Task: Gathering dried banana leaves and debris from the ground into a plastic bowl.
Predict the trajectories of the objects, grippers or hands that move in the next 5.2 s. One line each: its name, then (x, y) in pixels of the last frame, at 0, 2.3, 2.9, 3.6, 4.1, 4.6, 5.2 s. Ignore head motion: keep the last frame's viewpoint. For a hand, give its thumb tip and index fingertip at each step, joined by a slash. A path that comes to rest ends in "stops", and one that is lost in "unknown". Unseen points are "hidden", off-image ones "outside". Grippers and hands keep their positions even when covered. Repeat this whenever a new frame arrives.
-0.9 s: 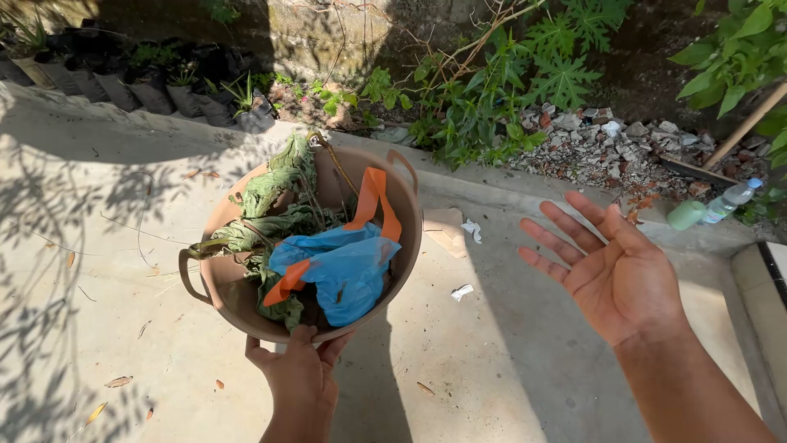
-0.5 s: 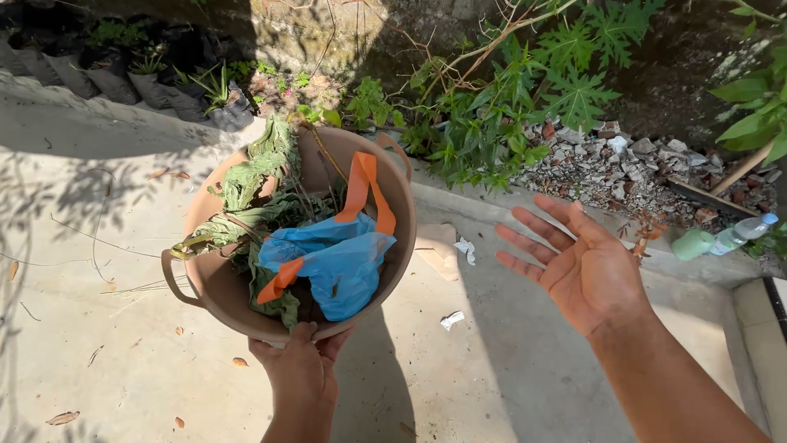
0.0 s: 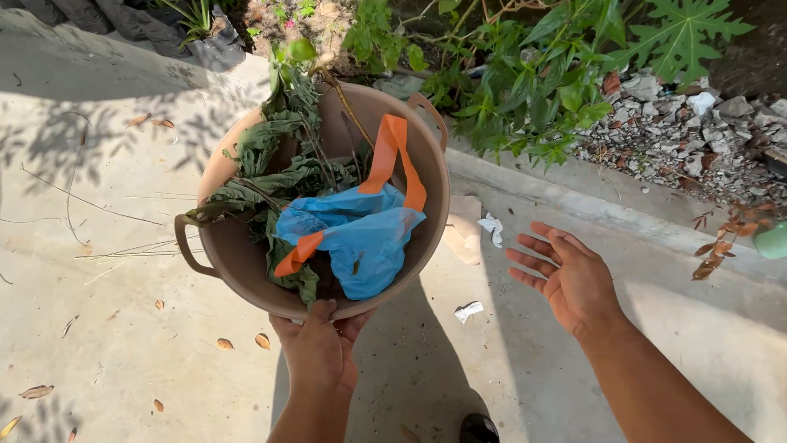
tan plastic bowl with handles: (320, 203) hidden hidden (364, 271) stops
crumpled white tissue: (492, 229) (406, 203) (360, 249) stops
brown paper sheet: (462, 229) (462, 229) (456, 202) (351, 280) (347, 279) (349, 282) (381, 236)
right hand: (557, 236)/(534, 232) (435, 220)/(423, 209) (459, 227)/(461, 217) (369, 292)/(359, 286) (365, 273)/(360, 263) (350, 289)/(353, 283) (389, 239)/(388, 228)

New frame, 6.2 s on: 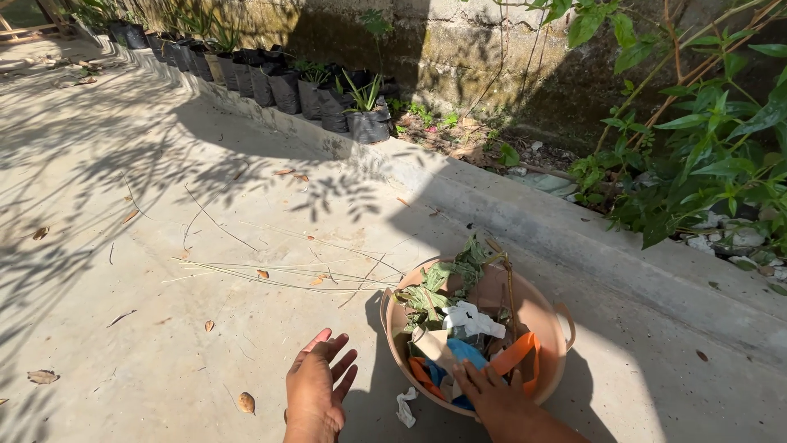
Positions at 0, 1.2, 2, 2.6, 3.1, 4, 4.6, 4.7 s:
tan plastic bowl with handles: (476, 336) (553, 375) (551, 372) (476, 347) (414, 348) stops
brown paper sheet: (437, 348) (373, 387) stops
twisted white tissue scrap: (406, 406) (406, 406) (424, 358) (414, 393) stops
oval orange dry leaf: hidden (298, 411) (353, 391) (397, 376) stops
left hand: (329, 345)/(328, 334) (326, 425)/(305, 409) (415, 362)/(415, 357) (374, 336)/(352, 312) (276, 417)/(253, 398) outside/(151, 437) (246, 412)/(247, 405) (244, 414)/(248, 407)
right hand: (475, 425)/(457, 369) outside/(497, 420) outside/(501, 419) outside/(443, 405) (433, 436)/(393, 416) (441, 438)/(405, 424) (437, 441)/(399, 422) (437, 442)/(398, 422)

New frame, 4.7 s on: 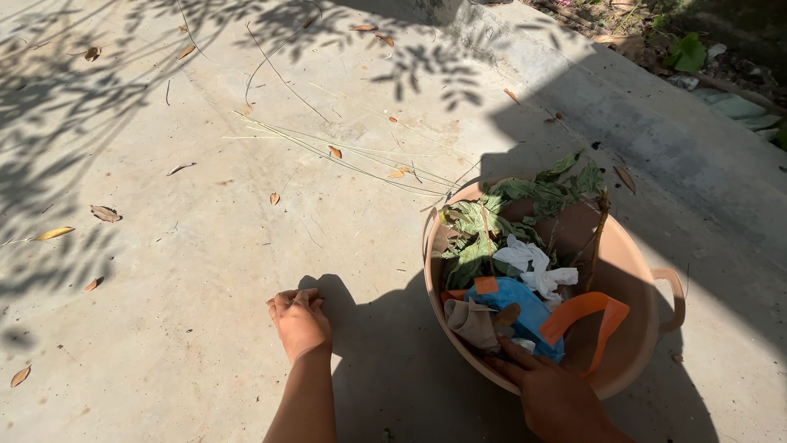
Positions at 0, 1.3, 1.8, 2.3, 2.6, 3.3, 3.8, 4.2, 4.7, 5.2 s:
tan plastic bowl with handles: (541, 289) (532, 280) (531, 279) (512, 273) (478, 241) (225, 225) (240, 193) stops
small brown dry leaf: hidden (254, 311) (366, 237) hidden hidden hidden hidden hidden hidden hidden
left hand: (314, 303)/(317, 296) (278, 324)/(281, 308) (372, 246)/(373, 238) (459, 313)/(420, 281) (427, 295)/(422, 283) (299, 293)/(251, 325) outside (344, 8)/(346, 21) (402, 21)/(409, 24) (354, 44)/(363, 45)
right hand: (536, 392)/(487, 356) (535, 387)/(488, 355) (520, 392)/(499, 358) (596, 322)/(588, 303) outside/(745, 235) (683, 221)/(630, 215) outside/(722, 138) outside/(725, 109) (655, 16)/(607, 48) outside/(493, 15)

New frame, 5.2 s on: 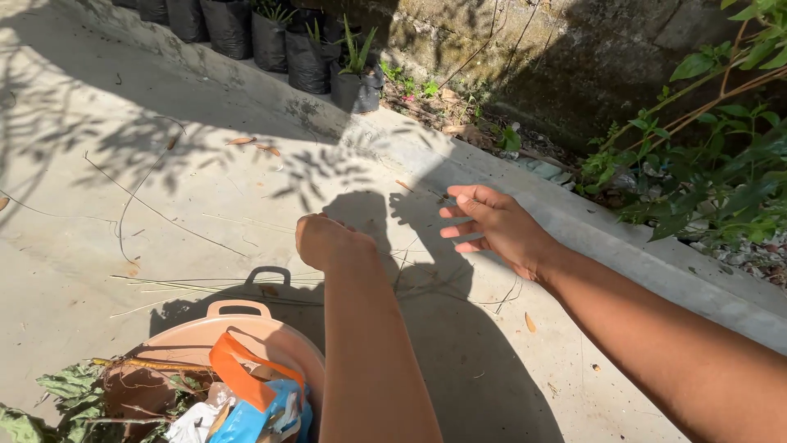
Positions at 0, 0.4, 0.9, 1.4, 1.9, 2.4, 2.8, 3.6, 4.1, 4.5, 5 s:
bunch of long thin stalks: (277, 293) (277, 293) (301, 310) (370, 279) (374, 240) (391, 168) (357, 162) (227, 253) (210, 366) (206, 374) (198, 389)
left hand: (312, 223)/(312, 215) (260, 219)/(260, 220) (273, 226)/(276, 230) (359, 273)/(358, 241) (387, 242)/(392, 235) (346, 212)/(334, 191) (321, 125)/(310, 164) (190, 138)/(173, 155) (127, 206)/(3, 189) (129, 234)/(41, 216) (179, 206)/(152, 212)
right hand: (462, 198)/(448, 195) (407, 268)/(394, 255) (400, 302)/(397, 293) (410, 269)/(407, 270) (409, 222)/(399, 228) (475, 119)/(456, 121) (411, 103)/(392, 115) (204, 225)/(196, 249) (168, 425)/(161, 381) unknown

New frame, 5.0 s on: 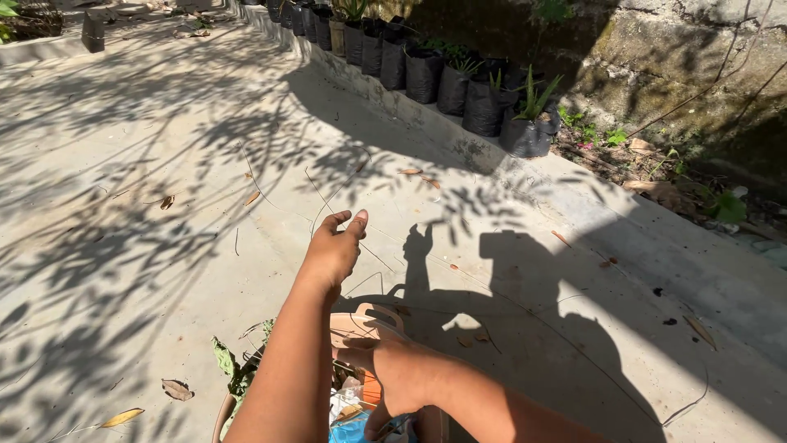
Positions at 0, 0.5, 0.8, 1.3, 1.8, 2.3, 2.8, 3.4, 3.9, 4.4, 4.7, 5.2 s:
bunch of long thin stalks: (344, 367) (293, 352) stops
few long thin stalks: hidden (566, 323) (566, 323) (566, 323) (566, 323) (478, 315) (550, 217) (502, 220) (472, 229) (516, 217) (547, 228) (524, 213)
small orange dry leaf: hidden (491, 335) (491, 335) (491, 335) (491, 335) (477, 336) (570, 237) (519, 275) outside stops
left hand: (369, 218)/(349, 218) (386, 192)/(401, 196) (433, 202)/(449, 205) (473, 215)/(484, 218) (449, 208)/(462, 210) (418, 210)/(429, 213) (518, 265)/(508, 193) (459, 165)/(473, 181) (395, 161)/(412, 180) (492, 161)/(475, 148) (539, 207)/(534, 218) (507, 221)/(512, 192)
right hand: (370, 434)/(334, 346) (609, 209)/(573, 203) (700, 282)/(680, 280) (602, 363)/(595, 347) (509, 333)/(529, 300) (492, 339)/(493, 337) (603, 224)/(600, 225) (554, 271)/(541, 268) (502, 259)/(486, 275) (533, 227)/(529, 250) (555, 177)/(545, 196) (530, 183)/(531, 193)

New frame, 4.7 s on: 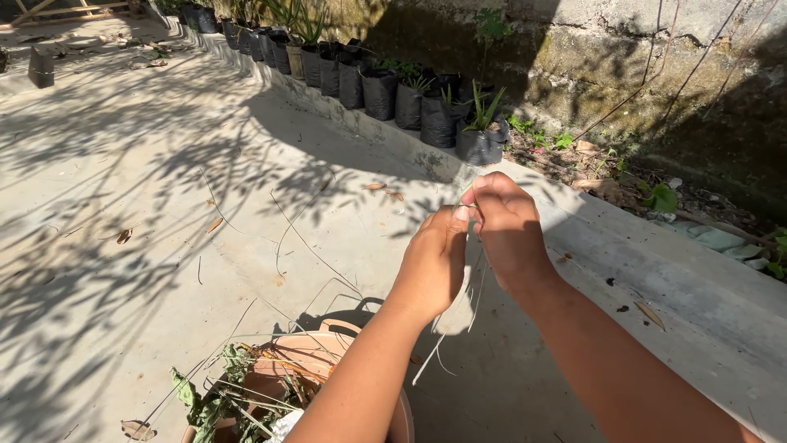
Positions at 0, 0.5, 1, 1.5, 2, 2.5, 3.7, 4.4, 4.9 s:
few long thin stalks: (470, 234) (452, 221) (264, 393) (261, 366) (262, 376) (262, 376) (262, 376) (262, 376) hidden
left hand: (464, 214)/(464, 225) (437, 230)/(442, 203) (314, 423)/(317, 410) (362, 397)/(304, 390) (311, 258)/(354, 252) (372, 264)/(420, 265) (368, 261)/(414, 262) (329, 242)/(378, 236) (410, 260)/(448, 255)
right hand: (478, 186)/(471, 204) (458, 193)/(462, 201) (491, 259)/(491, 264) (526, 293)/(523, 294) (540, 324)/(536, 321) outside (575, 399)/(580, 392) (542, 270)/(541, 266) (689, 330)/(671, 313)

